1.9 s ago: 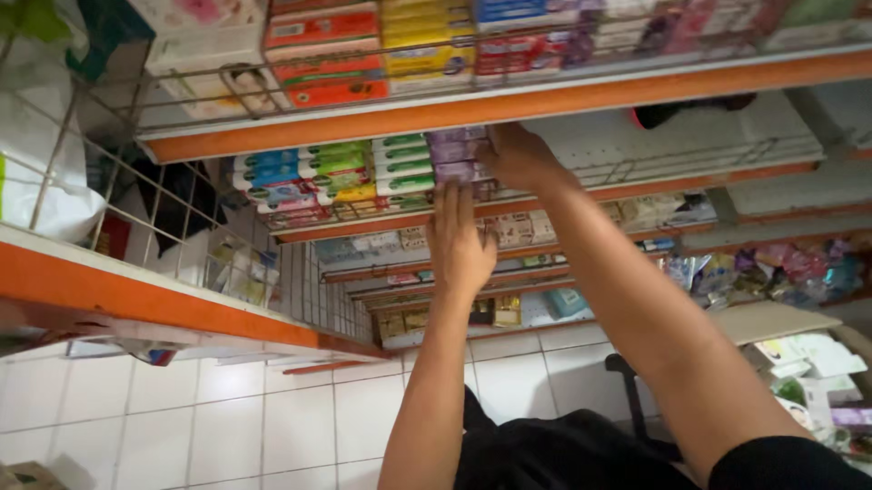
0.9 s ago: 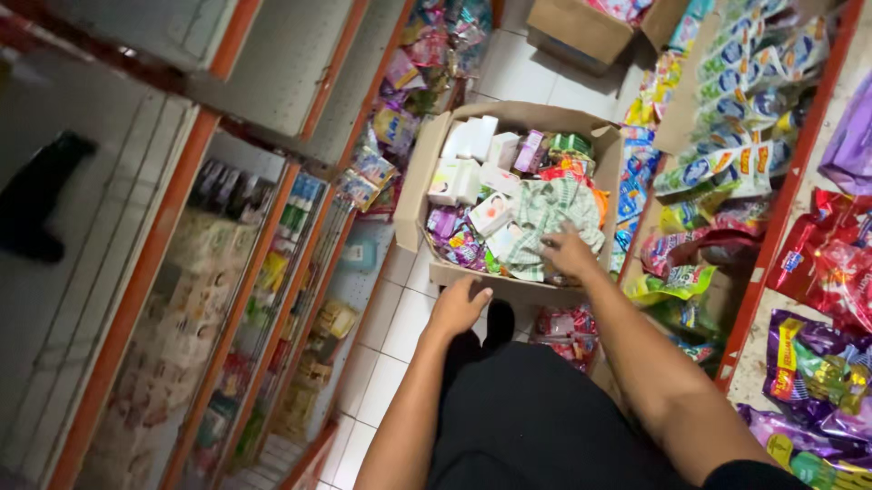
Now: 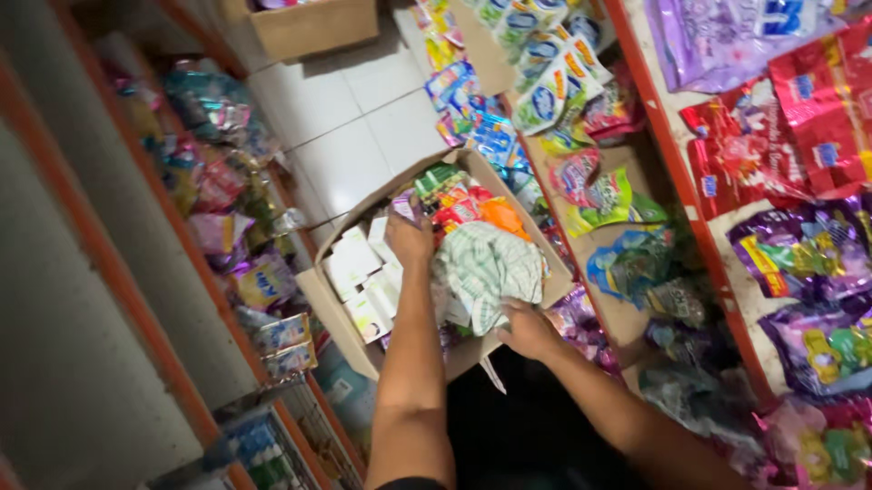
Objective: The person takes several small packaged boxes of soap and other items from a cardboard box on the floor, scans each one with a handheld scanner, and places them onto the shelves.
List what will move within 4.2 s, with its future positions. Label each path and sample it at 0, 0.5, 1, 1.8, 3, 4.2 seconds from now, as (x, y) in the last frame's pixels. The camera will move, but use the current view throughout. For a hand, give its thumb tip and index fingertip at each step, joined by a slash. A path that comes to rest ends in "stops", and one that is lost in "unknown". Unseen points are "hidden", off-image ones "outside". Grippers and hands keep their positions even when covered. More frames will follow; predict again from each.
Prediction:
green-checked white cloth: (488, 269) (514, 283) (504, 288) (531, 429) (504, 431) (449, 413)
purple soap box: (406, 208) (417, 248) (454, 304) hidden hidden hidden
left hand: (425, 217)/(391, 205) (418, 256)/(407, 247) (461, 308)/(449, 287) (532, 402)/(495, 365) (603, 467)/(544, 442) (529, 464)/(482, 403)
right hand: (499, 332)/(499, 310) (583, 318)/(588, 302) (542, 310)/(528, 300) outside (496, 380)/(486, 369) (494, 378)/(456, 371)

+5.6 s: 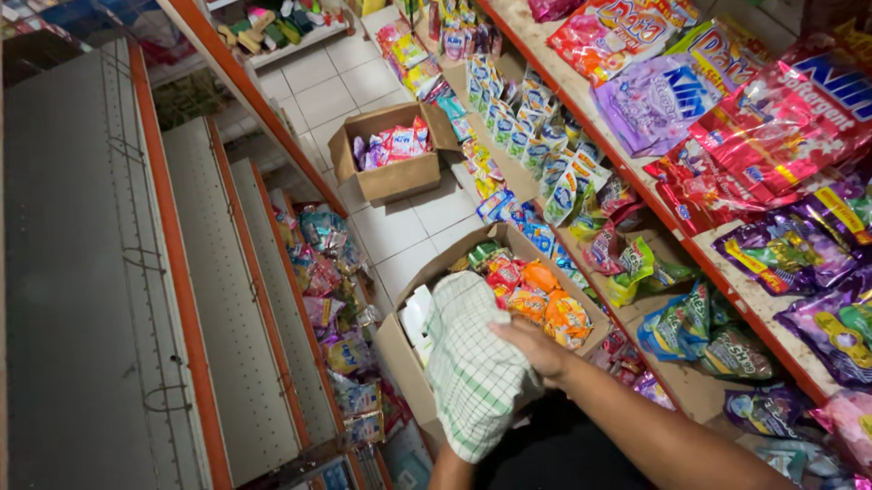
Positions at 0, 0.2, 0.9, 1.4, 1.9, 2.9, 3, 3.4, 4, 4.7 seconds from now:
green-checked white cloth: (474, 365) (484, 360) (494, 369) (475, 369) (516, 338) (522, 280) (511, 276) (494, 292) stops
purple soap box: hidden hidden hidden hidden hidden (445, 377) (440, 392) (502, 442) outside hidden
left hand: (522, 370)/(512, 335) (528, 368)/(520, 333) (544, 362)/(537, 330) (517, 363)/(511, 333) (561, 327)/(557, 299) (429, 376)/(419, 362) (420, 396)/(412, 377) (470, 446)/(455, 436) outside outside
right hand: (494, 326)/(472, 328) (504, 311)/(485, 321) (527, 324)/(521, 347) (510, 321)/(492, 321) (544, 292)/(525, 287) (539, 223)/(528, 223) (521, 278)/(534, 276) (492, 414)/(461, 403) outside outside

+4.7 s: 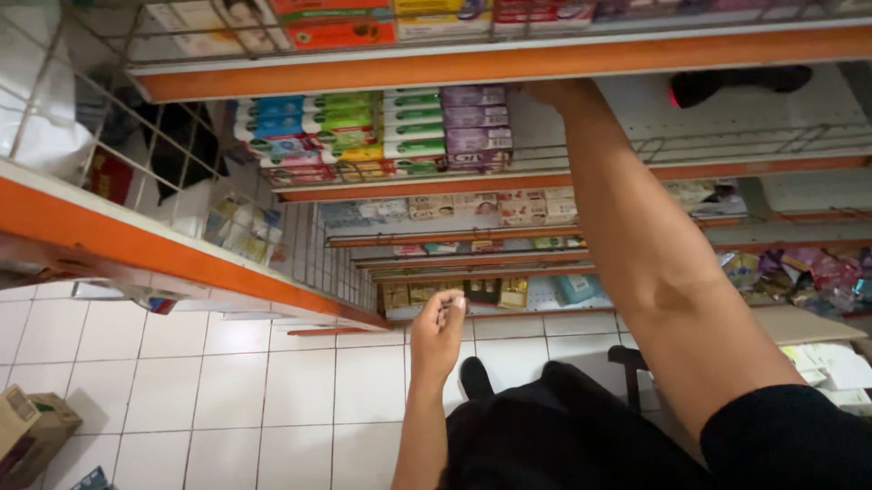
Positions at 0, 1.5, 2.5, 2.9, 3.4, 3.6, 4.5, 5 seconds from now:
green-checked white cloth: (839, 466) (839, 466) (810, 472) outside outside outside outside outside
white soap box with face and red mark: hidden hidden (858, 418) (863, 429) (831, 438) (871, 440) outside outside
left hand: (463, 301)/(464, 297) (618, 317)/(611, 314) (779, 417)/(761, 411) (842, 422)/(852, 405) (799, 431)/(806, 411) (839, 445)/(825, 425) outside outside
right hand: (513, 51)/(519, 32) (739, 433)/(735, 434) outside outside outside outside outside outside

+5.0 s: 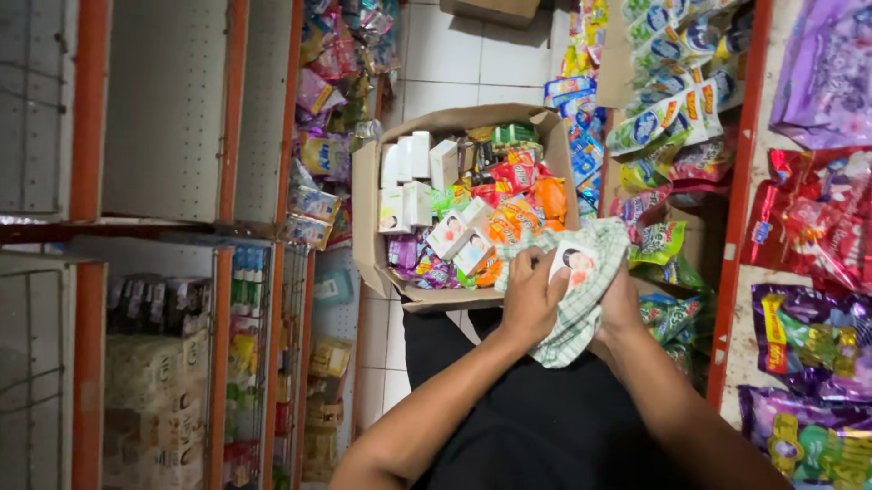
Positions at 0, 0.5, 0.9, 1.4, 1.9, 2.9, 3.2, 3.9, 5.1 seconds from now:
green-checked white cloth: (579, 302) (577, 321) (538, 272) (549, 289) (555, 317) (567, 295) (574, 301) (580, 306) (550, 281)
white soap box with face and red mark: (572, 265) (579, 266) (555, 266) (525, 266) (539, 263) (413, 270) stops
white soap box with face and red mark: (448, 234) (448, 234) (448, 234) (448, 234) (448, 234) (450, 227) (451, 240) (453, 270) (453, 270)
white soap box with face and yellow mark: (476, 214) (476, 214) (476, 214) (476, 214) (476, 214) (476, 214) (476, 214) (473, 204) (442, 236)
left hand: (567, 273)/(559, 248) (589, 280)/(560, 242) (521, 265)/(521, 240) (522, 266)/(520, 249) (542, 267)/(533, 247) (458, 253)/(432, 230) (456, 269)/(437, 249) (474, 222)/(467, 216) (448, 239)/(425, 235)
right hand: (618, 246)/(579, 245) (619, 241)/(581, 242) (532, 263)/(535, 235) (554, 216)/(536, 215) (575, 247)/(543, 245) (568, 269)/(573, 252) (575, 278)/(579, 260) (587, 284)/(597, 269) (558, 262)/(559, 245)

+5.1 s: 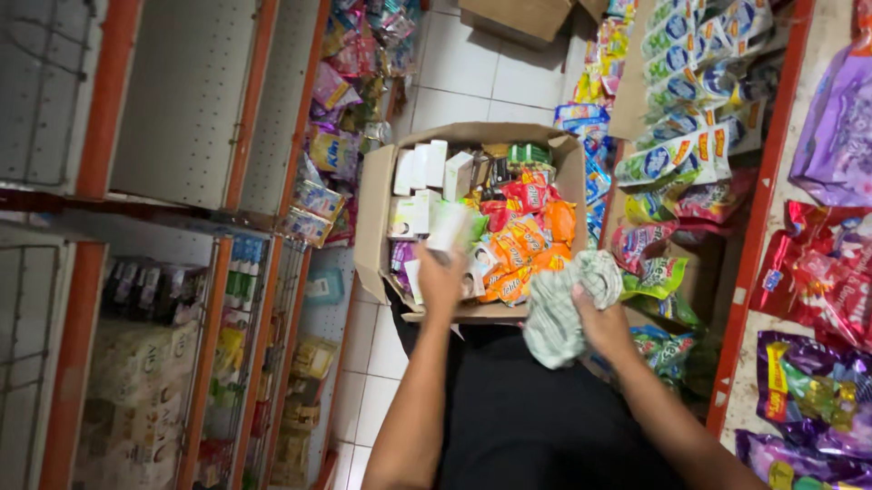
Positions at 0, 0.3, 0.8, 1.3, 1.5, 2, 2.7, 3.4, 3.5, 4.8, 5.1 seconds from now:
green-checked white cloth: (565, 306) (538, 285) (590, 319) (600, 300) (577, 305) (612, 297) (584, 328) (577, 278) (552, 269) outside outside
white soap box with face and yellow mark: (448, 229) (488, 249) (564, 288) (561, 269) (534, 260) (574, 282) (545, 262) (463, 252) (463, 256) outside outside
left hand: (458, 250)/(434, 243) (527, 296)/(519, 273) (569, 308)/(563, 275) (580, 286)/(542, 253) (551, 266)/(544, 248) (583, 282)/(588, 277) (565, 276)/(545, 258) (432, 238)/(460, 221) (429, 250)/(443, 229) outside outside
right hand: (571, 286)/(572, 268) (525, 272)/(541, 233) (576, 267)/(562, 267) (591, 260)/(576, 257) (556, 291)/(550, 272) (593, 234)/(581, 241) (571, 250)/(534, 254) (566, 231)/(576, 211) (550, 233)/(573, 195) outside outside

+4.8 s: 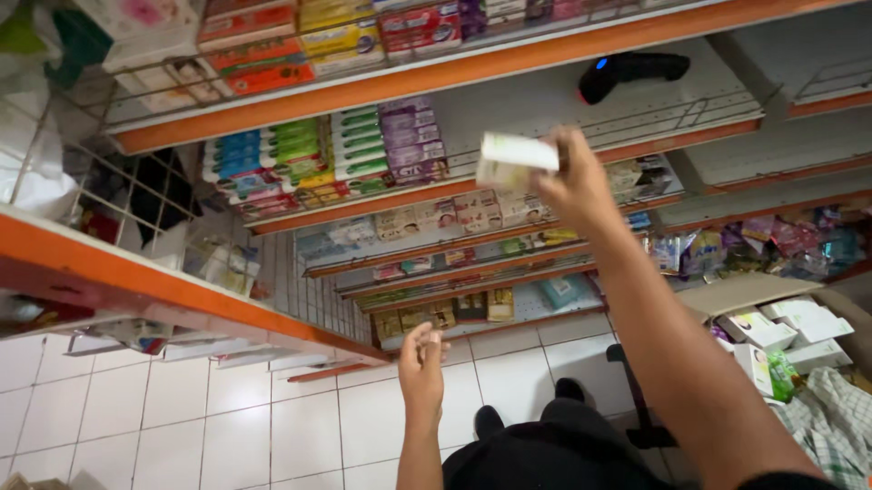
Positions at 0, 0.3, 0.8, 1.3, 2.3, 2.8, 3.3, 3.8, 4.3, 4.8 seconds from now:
green-checked white cloth: (831, 425) (831, 425) (831, 425) (831, 425) outside (861, 460) outside (778, 334) (683, 292) (599, 348)
white soap box with face and yellow mark: (518, 161) (473, 128) (473, 154) stops
white soap box with face and yellow mark: (780, 368) (780, 368) (780, 368) (780, 368) (780, 368) (744, 371) (741, 353) (737, 328) (634, 305) (582, 336)
left hand: (436, 337)/(433, 325) (419, 347)/(418, 337) (425, 346)/(424, 338) (458, 342)/(456, 336) (766, 397)/(754, 385) (734, 380)/(702, 371) (805, 392)/(793, 389) (763, 332)/(740, 319) (648, 312)/(639, 302) (570, 317)/(572, 302)
right hand: (532, 177)/(545, 149) (487, 132)/(495, 101) (481, 151)/(472, 134) (493, 143)/(502, 109) (801, 431)/(807, 425) (814, 464)/(807, 465) (812, 405)/(827, 385) (752, 317)/(741, 317) (670, 320)/(655, 312) (621, 318)/(596, 320)

